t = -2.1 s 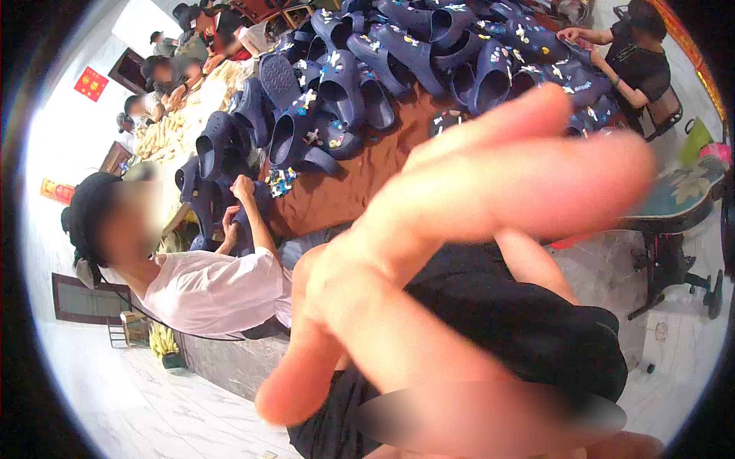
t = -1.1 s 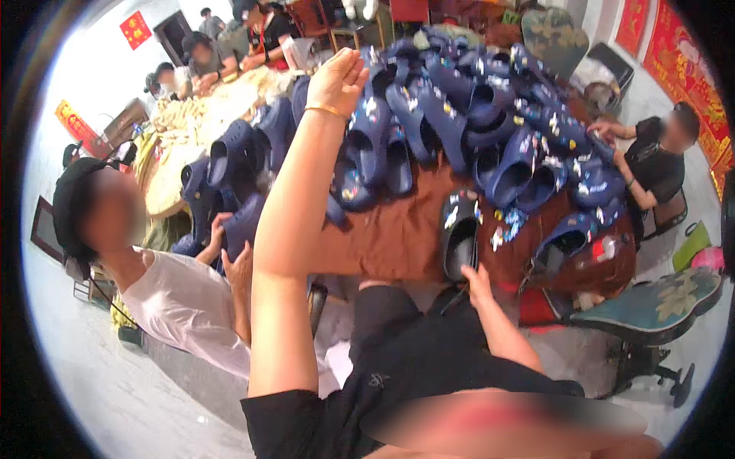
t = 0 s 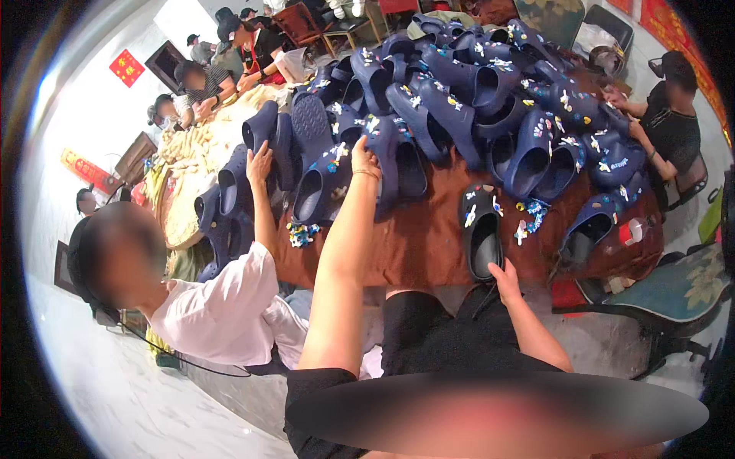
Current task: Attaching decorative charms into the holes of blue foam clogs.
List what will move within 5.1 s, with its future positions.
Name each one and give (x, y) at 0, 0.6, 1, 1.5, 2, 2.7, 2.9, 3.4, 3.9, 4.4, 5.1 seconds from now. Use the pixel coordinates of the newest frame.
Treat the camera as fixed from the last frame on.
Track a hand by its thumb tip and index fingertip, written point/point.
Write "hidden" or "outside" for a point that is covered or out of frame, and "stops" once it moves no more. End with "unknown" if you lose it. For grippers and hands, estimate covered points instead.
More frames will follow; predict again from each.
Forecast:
black foam clog with charms: (482, 229) (493, 195) (546, 90) hidden hidden hidden hidden hidden hidden hidden hidden
navy foam clog with charms: (381, 155) (392, 175) (410, 193) (442, 232) (443, 233) stops
yellow moon charm: hidden hidden hidden hidden (515, 200) (503, 225) stops
small blue flower charm: hidden hidden hidden hidden hidden hidden hidden (513, 204) (463, 227) hidden hidden
left hand: (364, 137)/(368, 138) (374, 168)/(384, 168) (411, 194)/(409, 209) (452, 239)/(442, 246) (448, 229)/(445, 239) (454, 240)/(452, 239) (454, 242)/(453, 240) (454, 223)/(457, 226) (454, 223)/(451, 230) (460, 233)/(453, 242) (461, 235)/(450, 234)
right hand: (490, 265)/(493, 256) (511, 243)/(510, 233) (554, 122)/(550, 120) (528, 227)/(528, 223) (513, 204)/(517, 201) (527, 202)/(527, 201) (522, 203)/(524, 198) (517, 201)/(514, 199) (466, 224)/(464, 221) (462, 235)/(466, 233) (505, 208)/(506, 207)

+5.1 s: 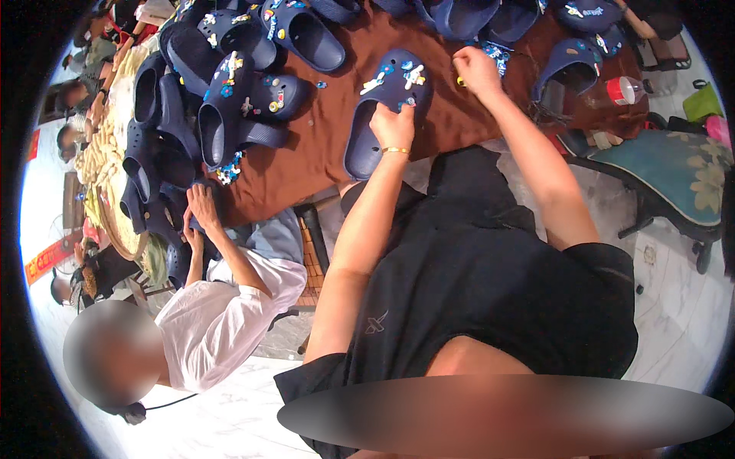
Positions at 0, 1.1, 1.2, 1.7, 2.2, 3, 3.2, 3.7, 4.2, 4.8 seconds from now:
navy foam clog with charms: (387, 109) (371, 123) (371, 125) (345, 109) (338, 161) (325, 80) (366, 51) (309, 149) (313, 179) (305, 124)
small blue flower charm: hidden hidden hidden hidden hidden hidden hidden (421, 74) (408, 73) (390, 72)
small blue flower charm: hidden (438, 49) (420, 51) (411, 60) (403, 70) (411, 71) (408, 73) (405, 65) (381, 60) (350, 54)
left hand: (409, 102)/(395, 103) (404, 97)/(403, 93) (404, 97)/(402, 94) (409, 103)/(408, 97) (413, 100)/(411, 95) (413, 100)/(411, 100) (411, 102)/(412, 98) (412, 98)/(408, 96) (412, 96)/(408, 89) (366, 64)/(376, 55)
right hand: (458, 58)/(458, 56) (442, 51)/(444, 41) (424, 52)/(422, 44) (416, 73)/(411, 69) (414, 68)/(415, 65) (411, 79)/(429, 67) (412, 80)/(423, 69) (414, 55)/(419, 58) (405, 58)/(406, 59) (418, 127)/(420, 114)

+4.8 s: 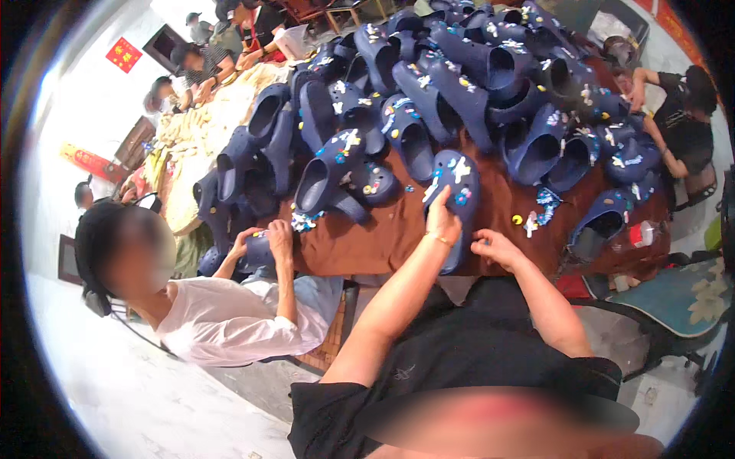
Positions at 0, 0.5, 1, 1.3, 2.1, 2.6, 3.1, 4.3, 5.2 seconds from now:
navy foam clog with charms: (451, 204) (470, 150) (481, 53) (473, 61) stops
navy foam clog with white charms: (356, 115) (356, 115) (356, 115) (356, 115) (356, 115) (356, 115) (356, 115) (356, 100) (454, 203)
left hand: (449, 184)/(457, 179) (476, 208)/(469, 181) (433, 185)/(456, 165) (320, 136)/(369, 179) (217, 91)/(247, 109) (365, 139)/(365, 137) (406, 155)/(392, 145) (338, 94)/(349, 94) (447, 195)/(448, 186)
right hand: (471, 247)/(474, 238) (469, 216)/(480, 203) (478, 149)/(478, 156) (471, 199)/(472, 200) (468, 199)/(470, 201) (469, 200)/(470, 201) (469, 202)/(470, 203) (469, 207)/(470, 208) (500, 202)/(500, 199)

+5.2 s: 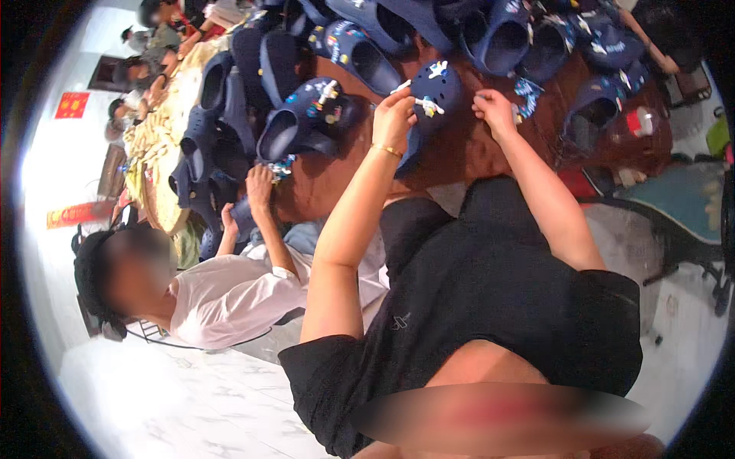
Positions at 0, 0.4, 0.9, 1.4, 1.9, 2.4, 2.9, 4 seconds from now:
navy foam clog with white charms: (423, 109) (428, 124) (428, 124) (432, 125) (431, 122) (431, 122) (431, 122) (431, 128)
yellow moon charm: (497, 114) (497, 114) (497, 114) (497, 114) (497, 114) (495, 113) (484, 105) (460, 106)
left hand: (411, 101)/(411, 92) (442, 125)/(435, 127) (458, 134)/(452, 135) (435, 124)/(424, 116) (396, 322)/(496, 242) (393, 346)/(448, 315) (362, 127)/(365, 111) (451, 152)/(434, 132)
right hand: (475, 100)/(475, 98) (461, 118)/(461, 113) (461, 121)/(470, 116) (468, 120)/(473, 118) (489, 127)/(490, 126) (498, 116)/(499, 110) (488, 102)/(484, 100) (461, 103)/(466, 106)

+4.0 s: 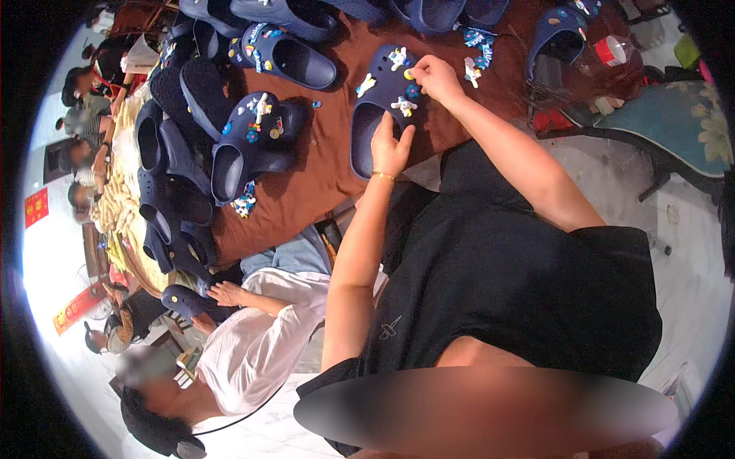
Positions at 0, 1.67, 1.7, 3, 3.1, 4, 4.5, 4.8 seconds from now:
left hand: (413, 128)/(388, 112) (417, 129)/(396, 113) (416, 129)/(396, 113) (416, 127)/(397, 109) (417, 128)/(399, 109) (411, 147)/(386, 121) (405, 151)/(385, 132) (406, 151)/(387, 133)
right hand: (409, 72)/(416, 73) (392, 65)/(397, 60) (393, 65)/(396, 59) (392, 72)/(397, 67) (389, 71)/(395, 64) (385, 67)/(401, 50) (384, 64)/(409, 54) (384, 66)/(408, 56)

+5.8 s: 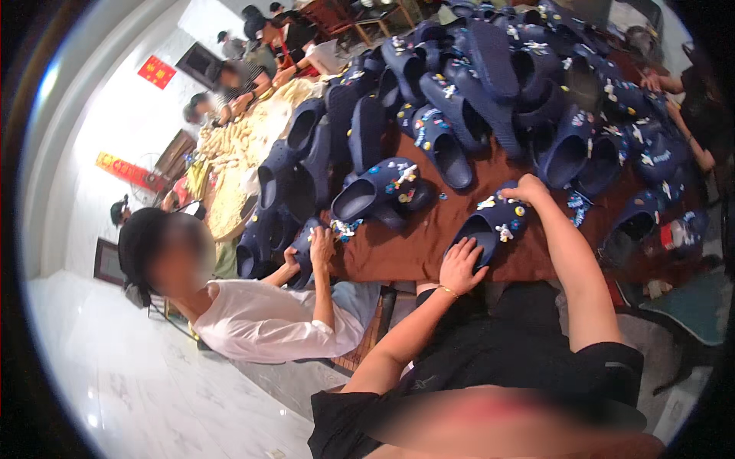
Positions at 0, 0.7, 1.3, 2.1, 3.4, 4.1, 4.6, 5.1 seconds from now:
navy foam clog with white charms: (490, 225) (489, 227) (496, 218) (490, 220) (530, 167) (560, 90) stops
navy foam clog with colorful charms: (374, 189) (374, 189) (374, 189) (374, 189) (381, 186) (485, 231) stops
yellow moon charm: (519, 211) (519, 211) (519, 211) (519, 211) (549, 125) hidden hidden hidden
left hand: (485, 267)/(480, 247) (483, 267)/(479, 246) (483, 271)/(479, 253) (488, 263)/(487, 245) (386, 202)/(380, 196) (502, 247)/(490, 242) stops
right hand: (504, 197)/(524, 195) (424, 174)/(417, 154) (346, 442)/(321, 352) (508, 241)/(520, 242) (536, 199)/(538, 182) (502, 186)/(511, 174) (485, 211)/(503, 190) (495, 198)/(497, 199)

